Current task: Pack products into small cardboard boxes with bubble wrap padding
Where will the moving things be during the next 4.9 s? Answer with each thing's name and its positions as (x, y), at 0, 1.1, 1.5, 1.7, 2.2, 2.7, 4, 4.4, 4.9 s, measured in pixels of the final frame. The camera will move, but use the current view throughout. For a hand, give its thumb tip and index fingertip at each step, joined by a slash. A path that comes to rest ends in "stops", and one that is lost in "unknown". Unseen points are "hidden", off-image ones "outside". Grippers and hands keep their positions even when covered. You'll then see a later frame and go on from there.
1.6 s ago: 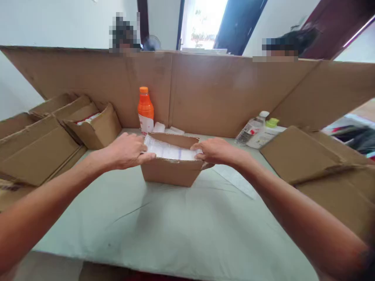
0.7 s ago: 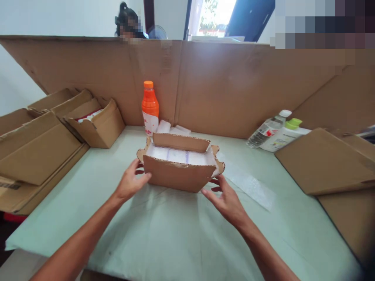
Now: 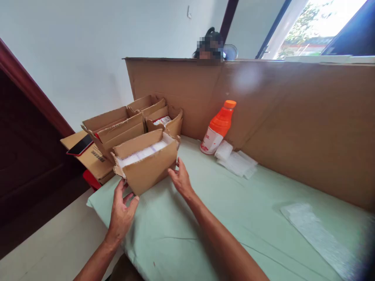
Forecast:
small cardboard box with white product: outside outside outside outside outside outside (258, 208) (245, 201) (252, 204)
bubble wrap strip: (319, 238) (319, 238) outside (362, 258) (290, 186) (290, 186) (290, 186) (290, 186) (299, 183)
left hand: (136, 193)/(124, 178) (173, 214)/(170, 200) (237, 213)/(236, 205) (235, 215)/(233, 207) (235, 214)/(235, 207) (235, 213)/(232, 203) (222, 207)/(214, 193) (214, 206)/(208, 195) (214, 206)/(209, 192)
right hand: (168, 170)/(173, 156) (239, 220)/(241, 205) (308, 229)/(301, 224) (309, 207)/(298, 202) outside outside (321, 263)/(282, 234) (287, 195)/(276, 183) (299, 190)/(292, 192)

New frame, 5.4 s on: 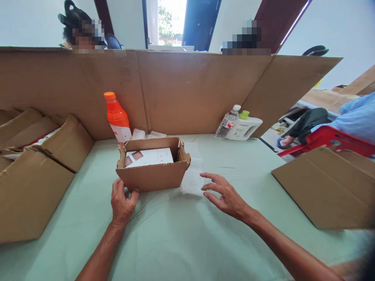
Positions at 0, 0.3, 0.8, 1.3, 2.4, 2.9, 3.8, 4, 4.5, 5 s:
small cardboard box with white product: (154, 166) (156, 164) (150, 152) (150, 152) (150, 152) (150, 152) (150, 152) (150, 152) (150, 152) (157, 153)
bubble wrap strip: (192, 173) (192, 173) (192, 173) (188, 189) (177, 212) (176, 224) (173, 227) (171, 234) (181, 236) (189, 231)
left hand: (135, 187)/(131, 183) (136, 185)/(129, 176) (135, 185)/(119, 171) (158, 226)/(161, 203) (171, 244)/(174, 227) (169, 256)/(172, 234) (162, 239)/(156, 217) (158, 249)/(148, 221) (161, 242)/(154, 212) (136, 156)/(143, 139)
right hand: (205, 190)/(200, 190) (179, 177)/(178, 169) (193, 180)/(189, 175) (194, 220)/(187, 218) (200, 246)/(193, 238) (192, 250)/(183, 241) (185, 249)/(178, 238) (182, 247)/(177, 235) (190, 244)/(187, 236) (196, 235)/(192, 229)

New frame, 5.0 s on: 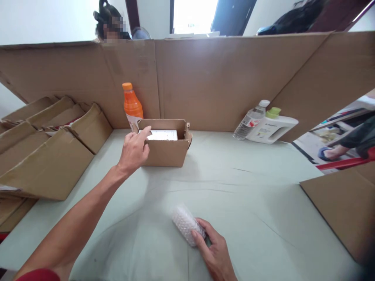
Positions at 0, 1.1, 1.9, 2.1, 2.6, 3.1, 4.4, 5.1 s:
small cardboard box with white product: (165, 144) (129, 177) (149, 176) (168, 176) (125, 181) (128, 176) (107, 128) (105, 129)
bubble wrap strip: (187, 224) (174, 161) (174, 159) (192, 167) (134, 204) (137, 200) hidden hidden
left hand: (145, 144)/(152, 129) (107, 203)/(114, 189) (126, 198)/(121, 186) (138, 192)/(136, 179) (94, 190)/(94, 182) (114, 227)/(109, 202) (107, 163)/(107, 154) (106, 163)/(105, 154)
right hand: (194, 228)/(191, 222) (169, 157)/(170, 158) (179, 185)/(180, 178) (190, 190)/(192, 188) (160, 231)/(154, 216) (140, 210)/(140, 201) (115, 148)/(121, 140) (116, 150)/(120, 141)

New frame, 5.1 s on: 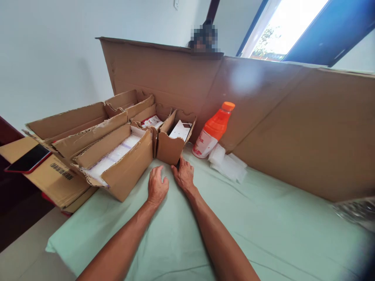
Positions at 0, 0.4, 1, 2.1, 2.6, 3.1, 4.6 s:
cardboard box with notched flaps: hidden hidden hidden hidden hidden outside (320, 249)
left hand: (164, 178)/(165, 166) (164, 178)/(165, 170) (188, 278)/(190, 249) outside outside outside (249, 270)/(240, 222)
right hand: (174, 165)/(180, 156) (176, 200)/(178, 186) outside unknown

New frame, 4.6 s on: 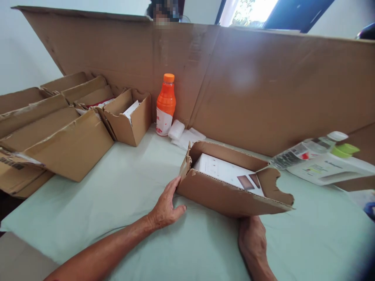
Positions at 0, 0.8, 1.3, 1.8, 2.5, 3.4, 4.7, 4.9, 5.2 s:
cardboard box with notched flaps: (231, 183) (222, 180) stops
curled bubble wrap strip: (176, 130) (176, 130) (160, 138) (140, 205) (132, 236) (141, 201) (147, 204) (143, 216) (144, 219)
left hand: (181, 208)/(180, 177) (167, 146)/(175, 142) (152, 148)/(152, 140) (119, 199)/(127, 202) (112, 260)/(122, 252) (110, 243)/(117, 221) (129, 220)/(137, 209) (120, 238)/(132, 221) (126, 226)/(135, 214)
right hand: (244, 211)/(236, 204) (251, 208)/(244, 206) (253, 206)/(242, 202) (262, 211)/(254, 206) (141, 193)/(136, 187) (152, 223)/(152, 211) (143, 240)/(138, 228) (145, 241)/(138, 228) (144, 251)/(141, 234)

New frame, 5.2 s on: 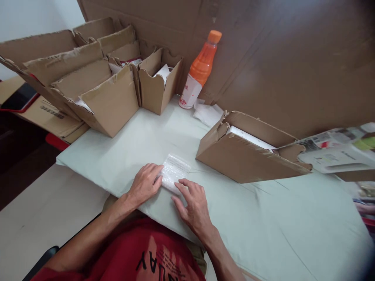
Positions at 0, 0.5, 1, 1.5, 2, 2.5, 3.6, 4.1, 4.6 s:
curled bubble wrap strip: (173, 173) (166, 181) (177, 195) (189, 201) (228, 196) (279, 125) (232, 123) (235, 122) (229, 120)
left hand: (160, 176)/(166, 169) (166, 188)/(166, 174) (178, 199)/(180, 183) (179, 211)/(192, 201) (199, 194)/(205, 180) (202, 160)/(205, 145) stops
right hand: (175, 193)/(172, 183) (174, 189)/(171, 180) (182, 192)/(183, 184) (203, 209)/(201, 188) (246, 204)/(243, 197) (292, 128)/(293, 127) (225, 122)/(227, 124) (237, 117)/(236, 119) (228, 123)/(230, 123)

